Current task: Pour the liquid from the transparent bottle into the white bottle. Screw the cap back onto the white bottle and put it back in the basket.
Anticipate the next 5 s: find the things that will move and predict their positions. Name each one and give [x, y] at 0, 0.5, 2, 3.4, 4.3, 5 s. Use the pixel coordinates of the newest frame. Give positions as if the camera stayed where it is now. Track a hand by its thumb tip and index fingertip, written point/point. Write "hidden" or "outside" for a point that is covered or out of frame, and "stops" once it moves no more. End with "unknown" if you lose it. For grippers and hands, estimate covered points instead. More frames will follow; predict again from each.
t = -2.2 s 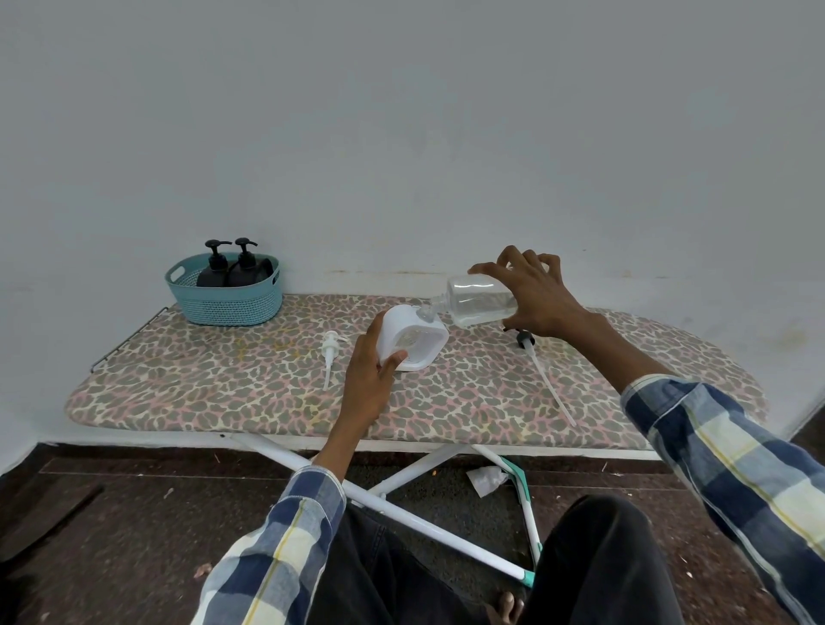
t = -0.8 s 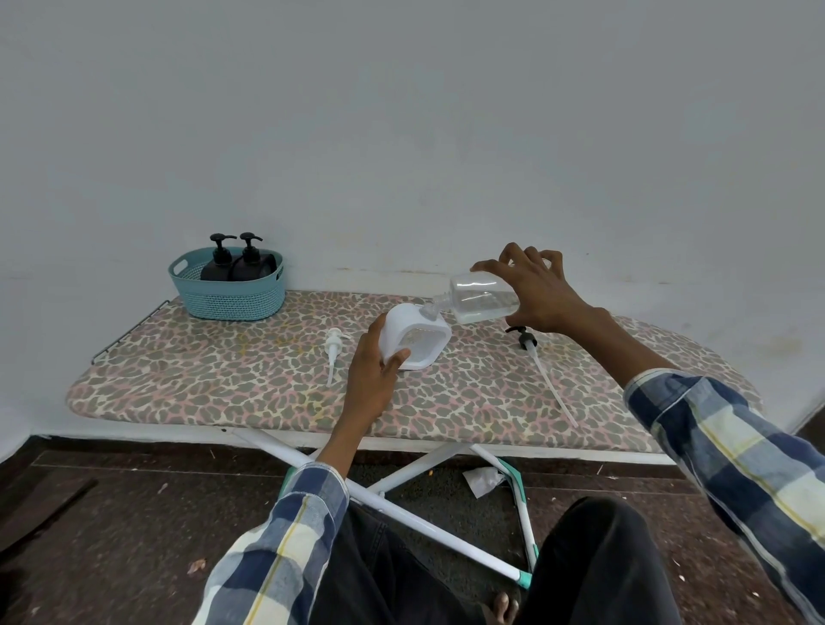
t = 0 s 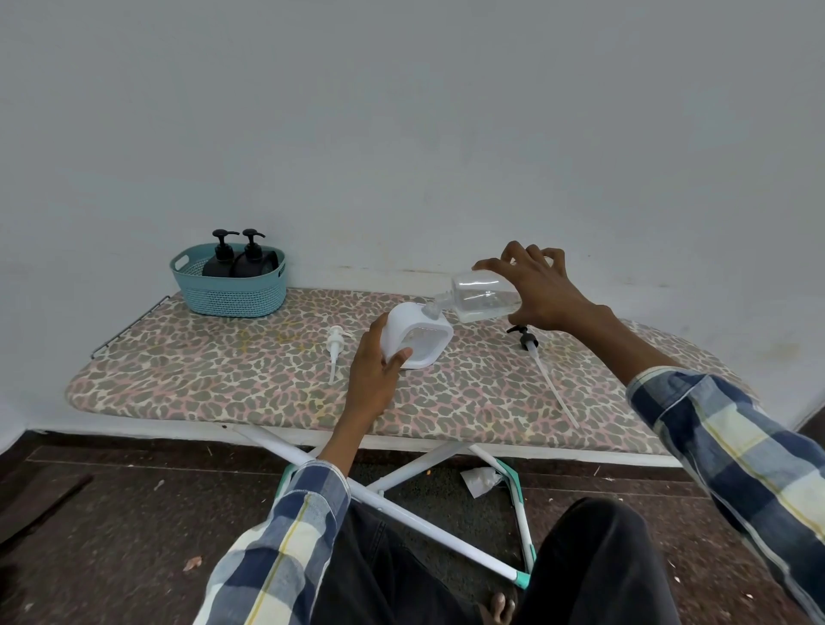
transparent bottle: [481, 296] [480, 296] [478, 305] [503, 301] stops
white pump cap: [335, 344] [335, 344] [335, 344] [335, 344] [339, 333] [424, 272]
left hand: [408, 347]/[387, 313] [408, 347]/[386, 314] [405, 346]/[383, 316] [397, 353]/[378, 320] [346, 337]/[330, 340] [423, 279]/[402, 250]
right hand: [512, 321]/[482, 266] [513, 320]/[481, 266] [492, 339]/[483, 280] [485, 349]/[514, 336] [450, 348]/[440, 343] [418, 275]/[415, 276]

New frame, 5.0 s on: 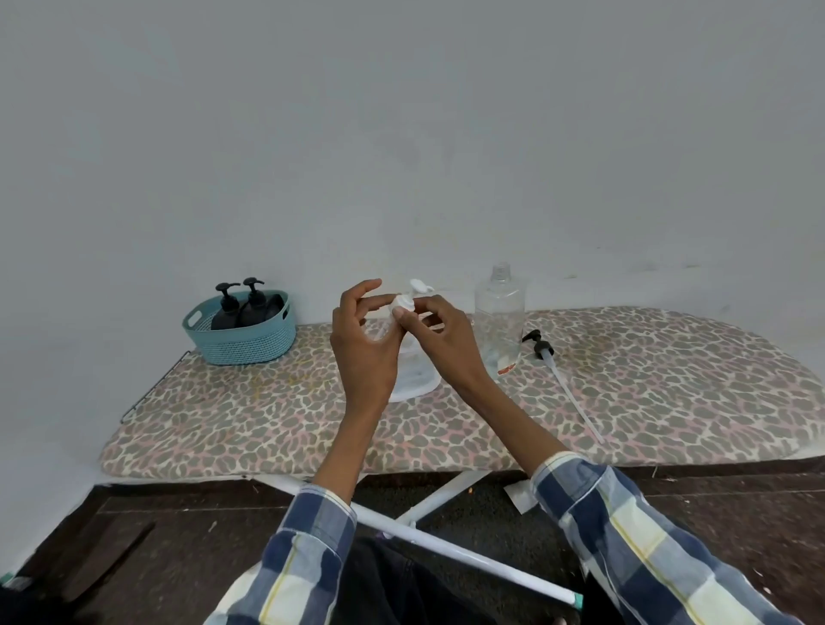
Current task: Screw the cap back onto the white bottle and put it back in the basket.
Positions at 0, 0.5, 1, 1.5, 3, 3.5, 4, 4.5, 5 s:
white pump cap: [405, 303] [437, 271] [421, 278] [406, 323] [404, 333] stops
left hand: [407, 310]/[380, 284] [408, 369]/[369, 342] [406, 380]/[386, 355] [406, 377]/[385, 354] [405, 381]/[385, 357] stops
right hand: [401, 306]/[400, 306] [432, 278]/[432, 272] [417, 286]/[422, 276] [405, 338]/[406, 324] [407, 348]/[404, 331] [403, 347]/[409, 333] [408, 345]/[405, 330] [407, 343]/[398, 327] [395, 346]/[401, 328]

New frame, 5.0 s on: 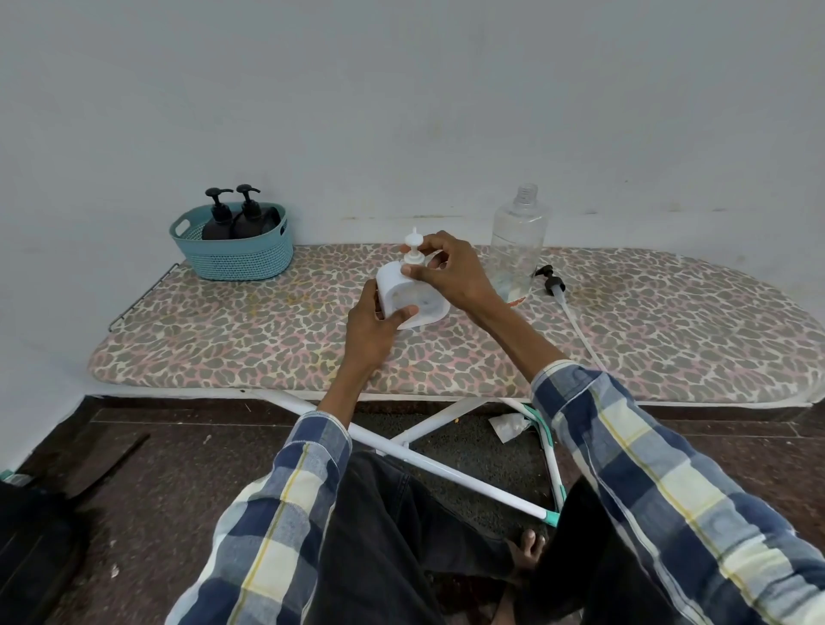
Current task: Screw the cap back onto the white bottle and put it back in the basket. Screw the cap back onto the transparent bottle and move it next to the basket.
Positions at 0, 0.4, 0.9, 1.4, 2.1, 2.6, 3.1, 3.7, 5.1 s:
white square bottle: [412, 294] [416, 294] [406, 294] [409, 289] [381, 282] [275, 260] [151, 191] [189, 212] [203, 224]
white pump cap: [414, 253] [416, 253] [413, 251] [410, 247] [375, 247] [254, 217] [113, 150] [187, 180] [193, 203]
left hand: [411, 305]/[392, 285] [410, 303]/[391, 274] [416, 305]/[391, 296] [399, 296]/[378, 276] [403, 291]/[367, 273] [280, 260]/[254, 268] [159, 197]/[125, 205] [200, 214]/[172, 222] [207, 220]/[188, 215]
right hand: [407, 267]/[413, 249] [414, 264]/[405, 247] [408, 263]/[412, 243] [421, 306]/[438, 266] [394, 322]/[402, 290] [356, 270]/[358, 255] [351, 276]/[354, 273] [352, 276]/[355, 276] [254, 226]/[264, 219]

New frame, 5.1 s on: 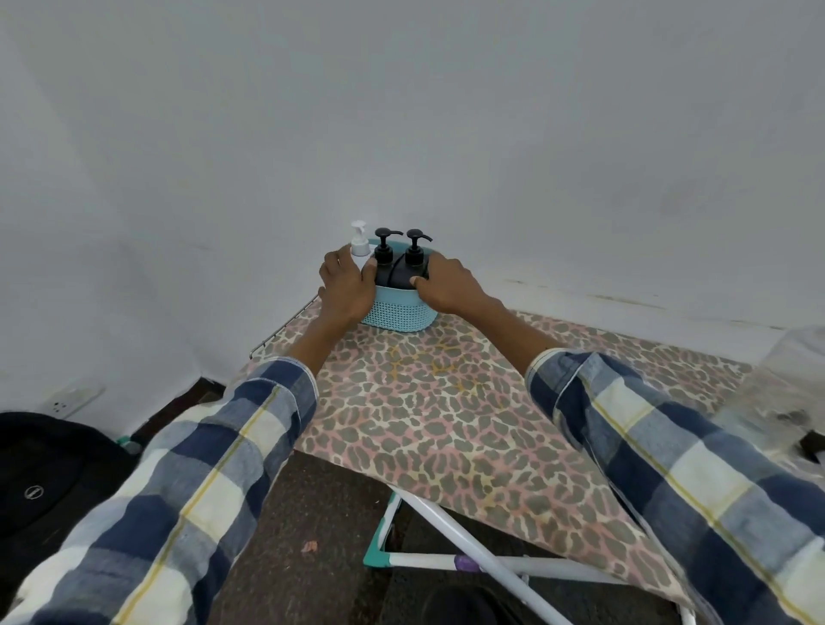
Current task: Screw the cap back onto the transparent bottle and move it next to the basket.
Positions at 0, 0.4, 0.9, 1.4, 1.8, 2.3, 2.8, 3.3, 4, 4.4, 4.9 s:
transparent bottle: [781, 393] [781, 393] [781, 393] [801, 393] [780, 385] [789, 392] [801, 396] [812, 403] [803, 402] [799, 402] [790, 403]
black pump cap with long tube: [812, 446] [812, 446] [812, 446] [812, 446] [812, 445] outside outside outside outside outside outside
left hand: [369, 261]/[349, 250] [436, 312]/[429, 280] [732, 374]/[681, 343] outside/[743, 378] [798, 429]/[740, 378] [792, 433]/[749, 392] [798, 437]/[758, 393] [809, 444]/[765, 393] [799, 441]/[756, 389] [796, 440]/[757, 389] [789, 439]/[749, 389]
right hand: [417, 277]/[426, 269] [465, 296]/[474, 276] [820, 295]/[809, 273] outside outside outside outside outside outside outside outside

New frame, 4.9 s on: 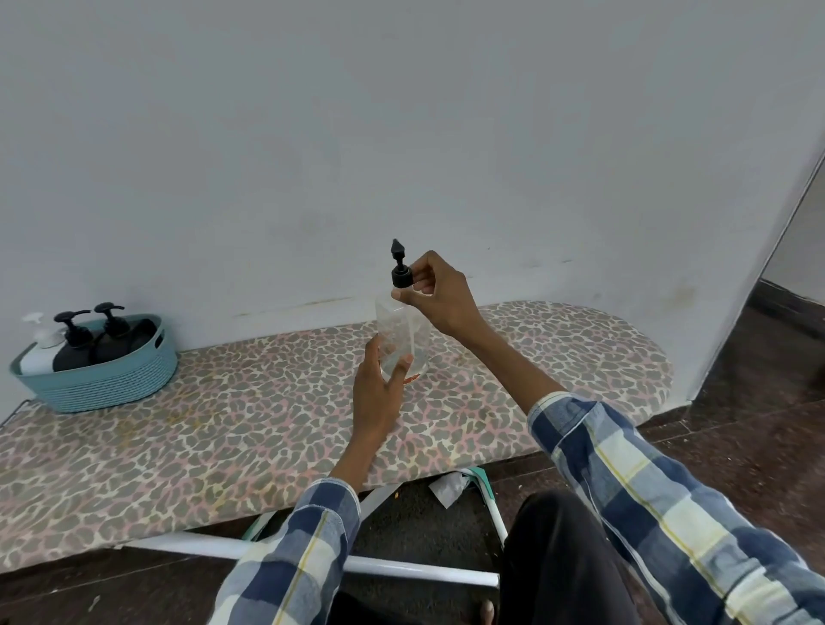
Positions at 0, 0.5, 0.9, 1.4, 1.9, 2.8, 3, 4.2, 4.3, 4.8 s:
left hand: [406, 354]/[384, 333] [405, 353]/[385, 334] [405, 353]/[383, 333] [407, 352]/[383, 333] [406, 352]/[382, 333] [404, 355]/[384, 334] [402, 355]/[384, 334] [407, 357]/[387, 336] [419, 361]/[390, 336] [431, 368]/[400, 349]
right hand: [397, 294]/[412, 281] [397, 292]/[406, 278] [396, 292]/[407, 268] [396, 293]/[407, 270] [395, 289]/[400, 268] [388, 284]/[406, 271] [405, 283]/[391, 272] [398, 280]/[392, 269] [399, 280]/[387, 269] [398, 292]/[385, 280]

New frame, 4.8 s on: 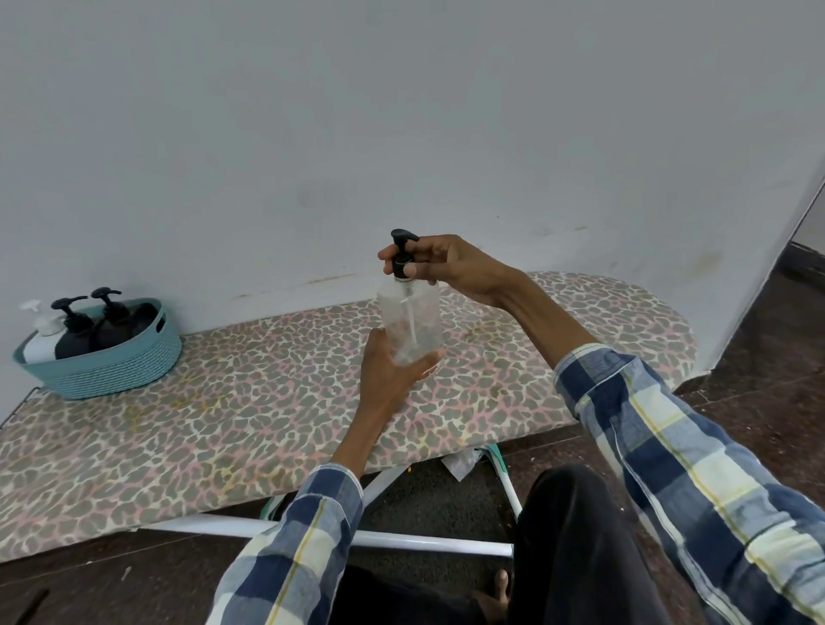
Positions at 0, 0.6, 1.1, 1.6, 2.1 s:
transparent bottle: [410, 320] [406, 321] [411, 319] [323, 315] [211, 306]
black pump cap with long tube: [402, 260] [400, 262] [403, 262] [311, 248] [194, 243]
left hand: [439, 346]/[406, 326] [436, 353]/[418, 334] [444, 355]/[416, 322] [270, 366]/[247, 346] [208, 383]/[187, 368]
right hand: [401, 266]/[387, 254] [398, 273]/[388, 262] [391, 319]/[414, 278] [299, 326]/[335, 282] [186, 312]/[221, 274]

